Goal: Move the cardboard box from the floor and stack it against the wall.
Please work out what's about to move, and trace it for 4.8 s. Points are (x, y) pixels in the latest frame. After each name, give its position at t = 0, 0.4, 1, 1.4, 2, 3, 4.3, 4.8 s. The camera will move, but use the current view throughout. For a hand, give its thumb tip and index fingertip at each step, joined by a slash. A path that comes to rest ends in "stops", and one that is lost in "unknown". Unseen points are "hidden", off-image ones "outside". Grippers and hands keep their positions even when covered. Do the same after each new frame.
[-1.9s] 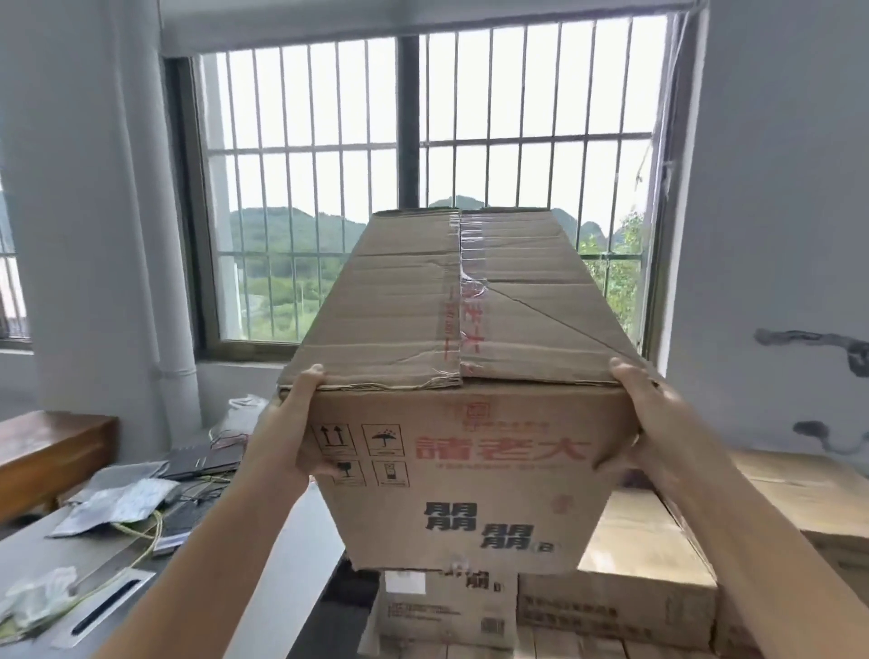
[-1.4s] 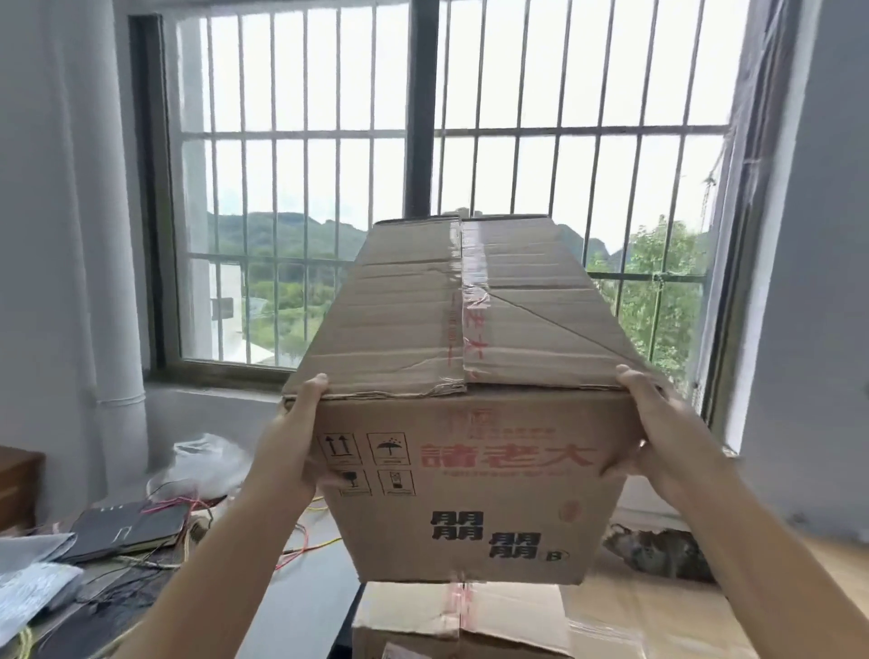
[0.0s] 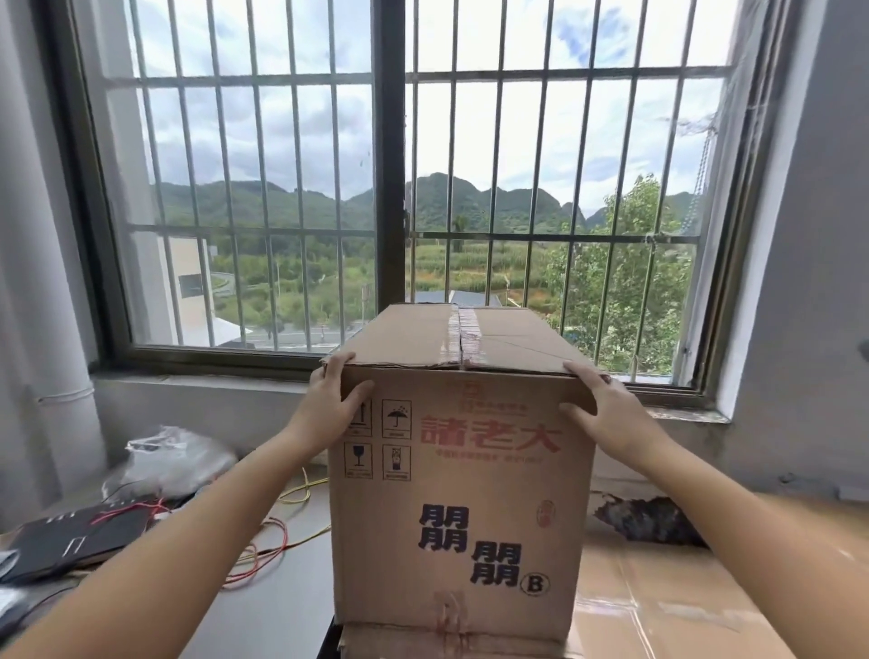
left hand: (368, 380)/(354, 353) (373, 456)/(372, 415) outside outside unknown
right hand: (560, 402)/(562, 359) (639, 481)/(630, 412) outside unknown

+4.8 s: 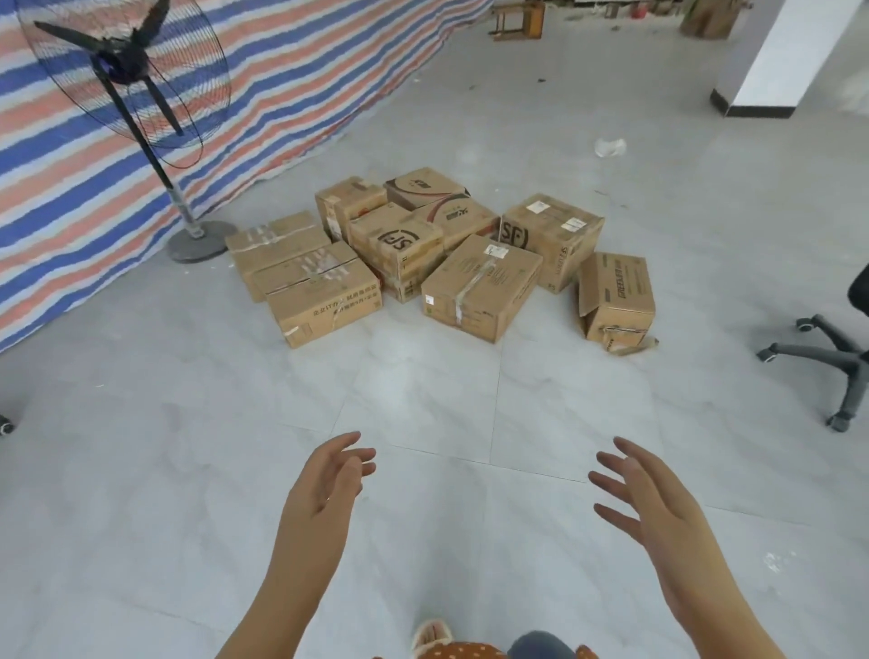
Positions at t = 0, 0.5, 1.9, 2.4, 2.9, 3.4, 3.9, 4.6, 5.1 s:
taped cardboard box with white shipping label: (482, 285) (482, 285) (482, 285) (482, 285) (482, 280) (488, 244) (481, 187) (506, 204) (548, 265)
left hand: (351, 461)/(366, 437) (455, 265)/(463, 253) (479, 138)/(480, 131) (475, 248)/(472, 252) (470, 302)/(477, 303) (460, 253)/(467, 252) (485, 191)/(492, 187) (590, 213)/(596, 206) (712, 259)/(713, 252)
right hand: (629, 461)/(613, 439) (622, 260)/(611, 254) (547, 114)/(542, 114) (513, 207)/(512, 214) (515, 248)/(517, 252) (510, 207)/(515, 213) (500, 144)/(501, 152) (482, 143)/(476, 151) (479, 197)/(473, 210)

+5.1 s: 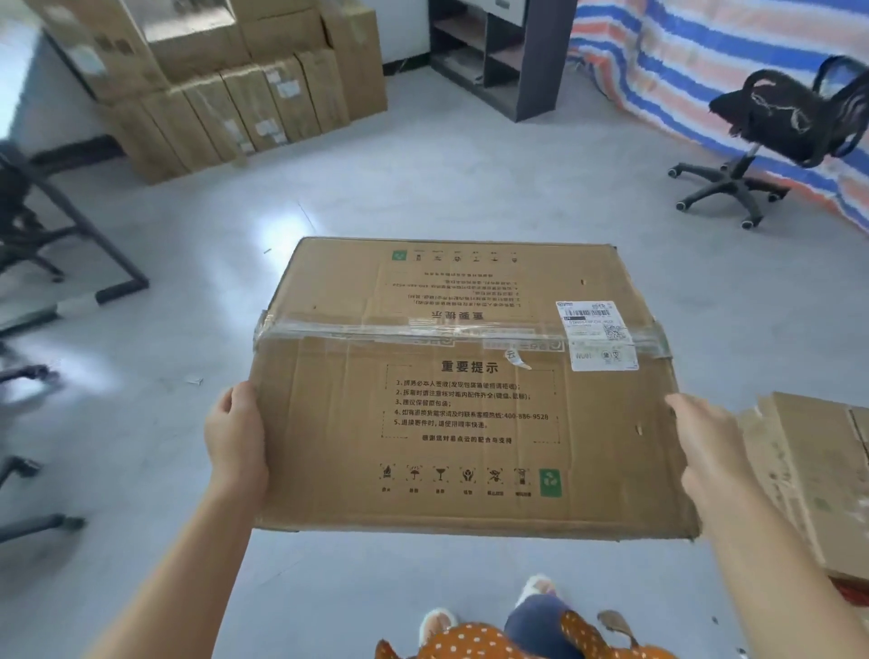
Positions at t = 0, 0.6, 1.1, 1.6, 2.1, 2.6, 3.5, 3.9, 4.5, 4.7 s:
taped cardboard box with white shipping label: (468, 383) (430, 228) (331, 179) (255, 126) (187, 100) (146, 80) outside outside outside outside
left hand: (251, 392)/(248, 411) (281, 248)/(281, 257) (198, 193)/(201, 194) (127, 136)/(125, 137) (74, 108)/(71, 108) (28, 68)/(33, 70) outside outside outside outside
right hand: (664, 397)/(659, 407) (555, 189)/(554, 204) (420, 130)/(420, 134) (330, 83)/(331, 83) (250, 58)/(248, 60) (201, 41)/(203, 48) outside outside outside outside

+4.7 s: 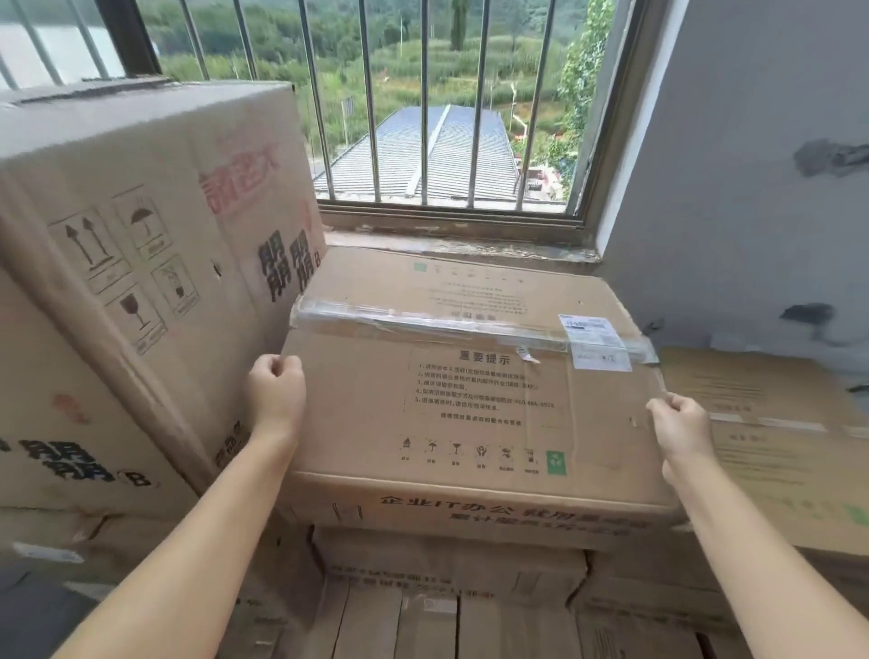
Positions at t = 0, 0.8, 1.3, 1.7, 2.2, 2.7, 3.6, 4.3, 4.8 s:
taped cardboard box with white shipping label: (475, 387) (461, 426) (458, 428) (452, 428) (452, 428) (452, 428) hidden hidden hidden
left hand: (289, 362)/(294, 374) (337, 412)/(319, 389) (340, 422)/(331, 402) (332, 476)/(341, 442) (309, 593)/(336, 550) outside unknown
right hand: (647, 409)/(648, 406) (599, 432)/(614, 421) (592, 440)/(602, 419) (593, 504)/(602, 462) outside outside unknown

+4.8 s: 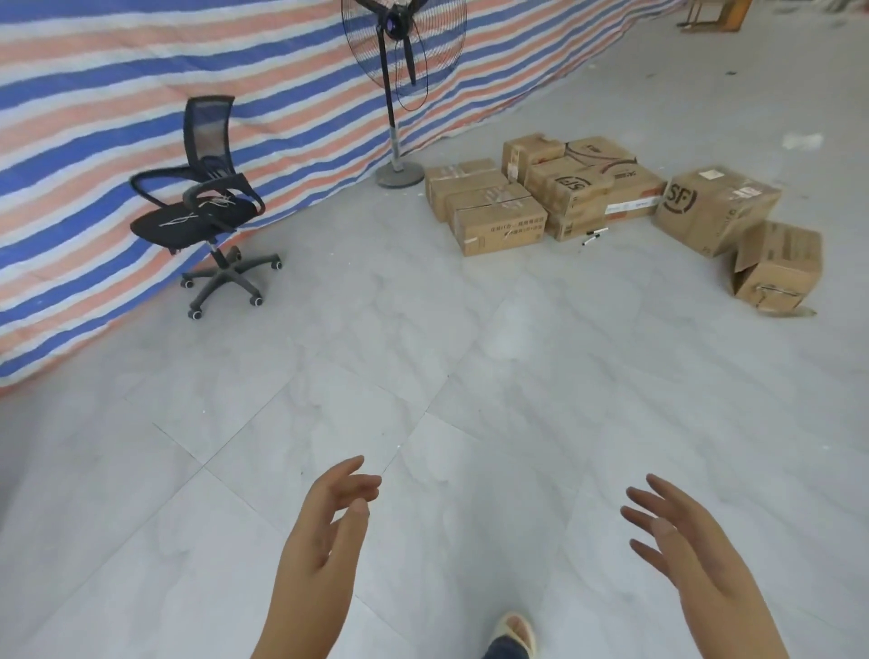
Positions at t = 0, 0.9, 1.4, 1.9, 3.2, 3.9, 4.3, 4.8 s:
cardboard box with loose flaps and tape scraps: (497, 219) (497, 219) (497, 219) (497, 219) (497, 219) (497, 209) (498, 188) (495, 142)
left hand: (352, 504)/(369, 464) (533, 189)/(545, 174) (586, 130)/(597, 117) (555, 115)/(560, 104) (474, 166)/(472, 169) (460, 209)/(460, 216) (450, 177)/(454, 184) (465, 133)/(474, 132)
right hand: (652, 527)/(635, 485) (702, 208)/(696, 188) (723, 124)/(717, 111) (651, 102)/(646, 93) (537, 153)/(535, 155) (535, 191)/(537, 193) (527, 157)/(531, 162) (526, 109)/(526, 116)

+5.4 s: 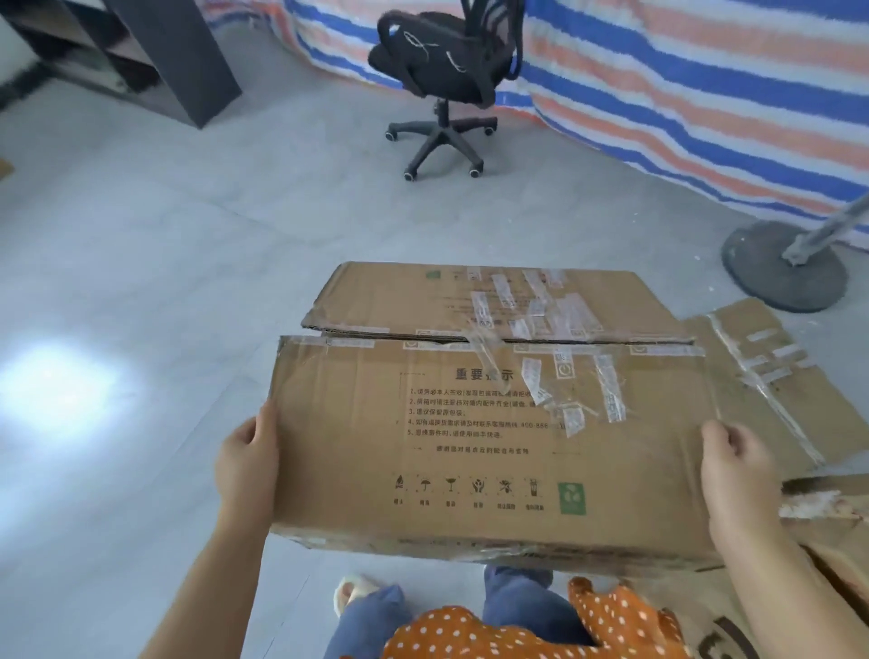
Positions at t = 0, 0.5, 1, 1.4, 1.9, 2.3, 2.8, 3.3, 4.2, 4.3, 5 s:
cardboard box with loose flaps and tape scraps: (492, 408) (170, 479) (15, 426) outside outside outside outside outside outside outside outside
left hand: (268, 407)/(256, 447) outside outside outside outside outside outside outside outside outside outside
right hand: (710, 423)/(695, 438) (323, 393)/(319, 425) (109, 289)/(108, 307) outside outside outside outside outside outside outside outside

